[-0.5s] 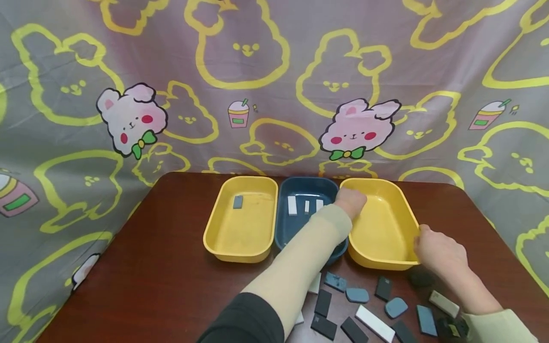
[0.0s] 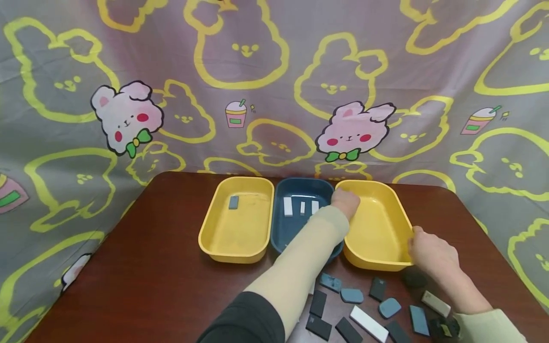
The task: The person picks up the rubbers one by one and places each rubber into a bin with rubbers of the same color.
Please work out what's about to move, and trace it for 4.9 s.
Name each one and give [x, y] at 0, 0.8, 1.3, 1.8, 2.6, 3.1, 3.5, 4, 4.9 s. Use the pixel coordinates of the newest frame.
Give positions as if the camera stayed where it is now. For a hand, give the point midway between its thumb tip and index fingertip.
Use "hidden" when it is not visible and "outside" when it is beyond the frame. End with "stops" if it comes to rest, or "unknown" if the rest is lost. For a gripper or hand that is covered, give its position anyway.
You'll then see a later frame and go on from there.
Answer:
blue-grey rounded rubber: hidden [276, 282] [276, 282] [276, 282] [276, 282] [273, 295] [270, 297] [258, 299] [243, 241]
left hand: [352, 208] [369, 204] [338, 200] [295, 235] [277, 297] [277, 295] [275, 297] [261, 299] [247, 247]
right hand: [416, 241] [415, 242] [416, 242] [416, 243] [416, 244] [416, 244] [417, 243] [418, 247] [333, 230]

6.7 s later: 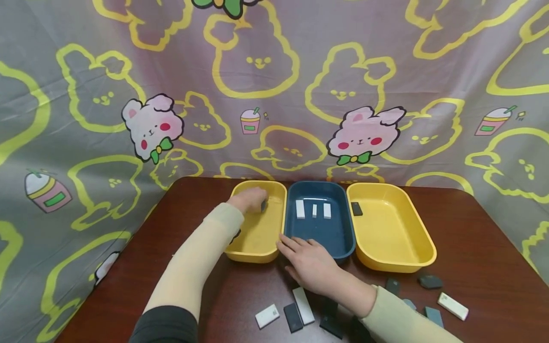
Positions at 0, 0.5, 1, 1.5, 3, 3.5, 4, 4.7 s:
short white rubber: [267, 315] [267, 315] [267, 315] [267, 315] [268, 322] [266, 326] [266, 324] [269, 262]
left hand: [260, 206] [262, 205] [259, 205] [239, 230] [274, 331] [270, 333] [271, 330] [273, 268]
right hand: [280, 258] [280, 257] [280, 258] [280, 258] [280, 258] [279, 259] [280, 258] [320, 257]

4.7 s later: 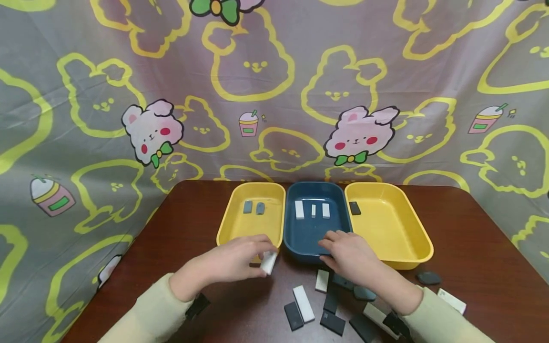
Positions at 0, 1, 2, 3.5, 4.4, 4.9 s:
short white rubber: [269, 261] [301, 231] [300, 231] [296, 227] stops
left hand: [273, 267] [303, 233] [302, 231] [292, 233] stops
right hand: [319, 255] [333, 260] [332, 261] [322, 292] [316, 297] [315, 298]

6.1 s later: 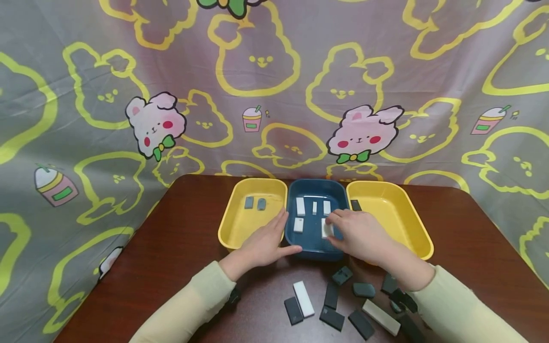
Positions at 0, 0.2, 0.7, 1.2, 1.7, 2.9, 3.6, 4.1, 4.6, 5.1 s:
short off-white rubber: [327, 228] [326, 219] [320, 217] [313, 228] stops
long white rubber: [304, 298] [304, 298] [304, 298] [304, 298] [304, 298] [304, 298] [305, 303] [308, 299] [319, 274] [329, 226]
right hand: [326, 236] [325, 226] [320, 223] [313, 231] [313, 228] [302, 300] [298, 307] [302, 305] [312, 280] [324, 234]

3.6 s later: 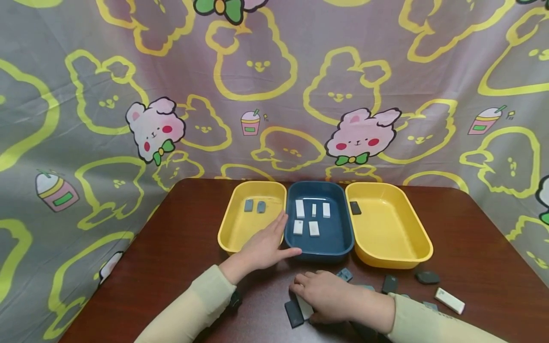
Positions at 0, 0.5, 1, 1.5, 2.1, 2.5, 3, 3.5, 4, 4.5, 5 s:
long white rubber: [305, 305] [308, 302] [318, 276] [327, 228] stops
right hand: [298, 309] [301, 308] [311, 282] [323, 236] [325, 233] [323, 233] [322, 231] [332, 243] [341, 288] [339, 292] [346, 289]

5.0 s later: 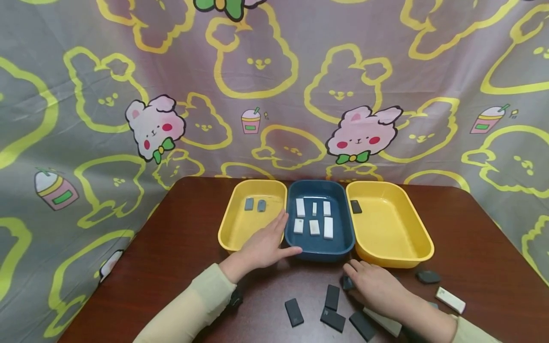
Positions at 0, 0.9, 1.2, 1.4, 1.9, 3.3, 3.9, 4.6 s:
blue-grey rubber with dark marks: [347, 282] [352, 261] [347, 233] [337, 214] [297, 197] [273, 206] stops
left hand: [294, 231] [294, 230] [294, 230] [286, 225] [230, 202] [228, 211] stops
right hand: [347, 289] [350, 268] [344, 239] [334, 221] [293, 202] [275, 206] [276, 198] [299, 187]

